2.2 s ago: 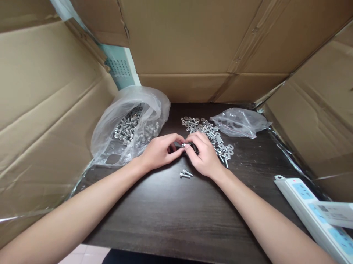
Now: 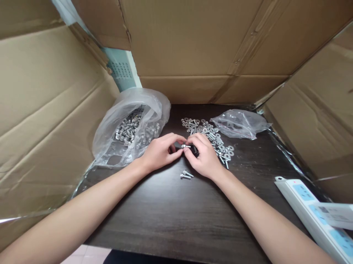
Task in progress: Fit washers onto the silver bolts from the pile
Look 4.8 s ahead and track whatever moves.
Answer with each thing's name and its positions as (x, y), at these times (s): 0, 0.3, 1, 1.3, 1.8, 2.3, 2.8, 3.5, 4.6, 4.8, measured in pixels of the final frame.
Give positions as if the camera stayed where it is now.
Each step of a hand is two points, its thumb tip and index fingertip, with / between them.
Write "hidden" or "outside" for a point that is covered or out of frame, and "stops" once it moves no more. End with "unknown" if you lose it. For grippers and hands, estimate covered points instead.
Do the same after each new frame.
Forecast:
silver bolt with washers: (185, 147) (184, 145) (186, 146) (184, 147) (185, 148) (192, 158) (194, 160) (188, 152) (185, 145) (185, 144)
left hand: (182, 149)/(185, 143) (182, 149)/(185, 142) (182, 150)/(186, 143) (183, 150)/(185, 144) (181, 148)/(185, 145) (185, 160)/(183, 153) (193, 163)/(195, 158) (187, 156)/(186, 150) (184, 148)/(185, 138) (184, 148)/(184, 137)
right hand: (186, 147)/(187, 147) (186, 145)/(186, 148) (188, 147)/(186, 146) (187, 144)/(186, 148) (188, 144)/(186, 150) (191, 144)/(187, 149) (197, 139)/(192, 143) (196, 139)/(191, 143) (187, 147)/(186, 144) (186, 146)/(186, 146)

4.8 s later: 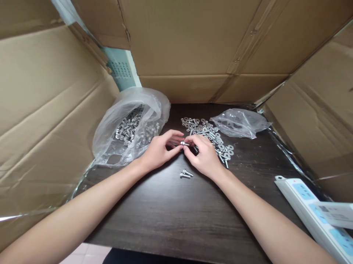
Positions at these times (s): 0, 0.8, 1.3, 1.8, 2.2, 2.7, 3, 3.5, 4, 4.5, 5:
silver bolt with washers: (184, 144) (184, 144) (184, 146) (185, 147) (184, 146) (148, 129) hidden hidden hidden hidden hidden
silver bolt: (188, 173) (188, 173) (188, 173) (188, 173) (188, 173) (188, 173) (188, 173) (188, 173) (180, 148) stops
left hand: (184, 148)/(183, 137) (185, 147)/(183, 142) (185, 148)/(185, 141) (183, 150)/(186, 143) (183, 151)/(187, 143) (152, 128)/(143, 136) (138, 120)/(131, 117) (190, 183)/(186, 165) (176, 151)/(180, 144) (186, 165)/(186, 141) (185, 163)/(184, 139)
right hand: (185, 146)/(185, 145) (185, 144)/(185, 147) (187, 144)/(187, 147) (187, 145)/(186, 149) (186, 144)/(185, 150) (193, 140)/(189, 143) (196, 138)/(190, 142) (194, 144)/(191, 144) (198, 143)/(189, 138) (193, 147)/(183, 133) (192, 141)/(192, 132)

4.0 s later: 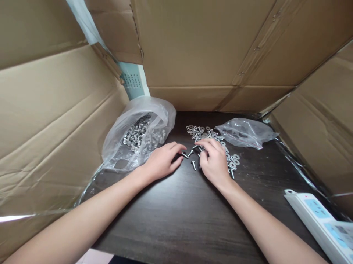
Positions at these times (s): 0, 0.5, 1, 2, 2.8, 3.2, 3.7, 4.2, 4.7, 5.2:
flat silver washer: hidden hidden hidden hidden (180, 157) (180, 157) (183, 158) (182, 158) (184, 160) (187, 155)
left hand: (182, 158)/(185, 151) (191, 173)/(191, 148) (190, 171)/(190, 147) (188, 161)/(187, 149) (179, 153)/(181, 152) (175, 141)/(180, 135) (181, 147)/(181, 145) (180, 148)/(180, 145) (179, 147)/(180, 144) (181, 151)/(181, 149)
right hand: (204, 151)/(194, 146) (198, 155)/(188, 140) (197, 149)/(197, 139) (195, 154)/(188, 149) (190, 158)/(186, 158) (184, 162)/(180, 158) (185, 156)/(188, 159) (184, 157)/(185, 154) (188, 160)/(186, 158) (189, 155)/(188, 155)

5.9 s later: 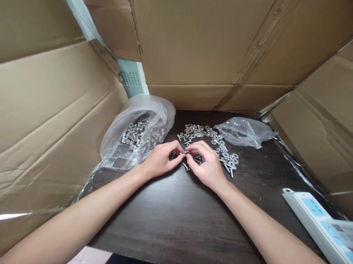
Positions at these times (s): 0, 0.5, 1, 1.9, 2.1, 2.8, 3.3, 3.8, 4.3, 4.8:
silver bolt: (184, 153) (183, 151) (183, 144) (181, 148) (181, 148) (181, 149) stops
left hand: (184, 155)/(183, 155) (184, 153)/(182, 151) (181, 149)/(187, 139) (182, 152)/(183, 148) (181, 152)/(182, 148) (181, 152)/(183, 148) (182, 154)/(184, 150) (182, 153)/(186, 141) (183, 153)/(187, 140) (183, 153)/(189, 139)
right hand: (189, 154)/(185, 152) (190, 152)/(184, 149) (198, 150)/(192, 145) (192, 152)/(190, 153) (191, 153)/(187, 150) (191, 152)/(189, 152) (191, 151)/(186, 151) (190, 151)/(183, 151) stops

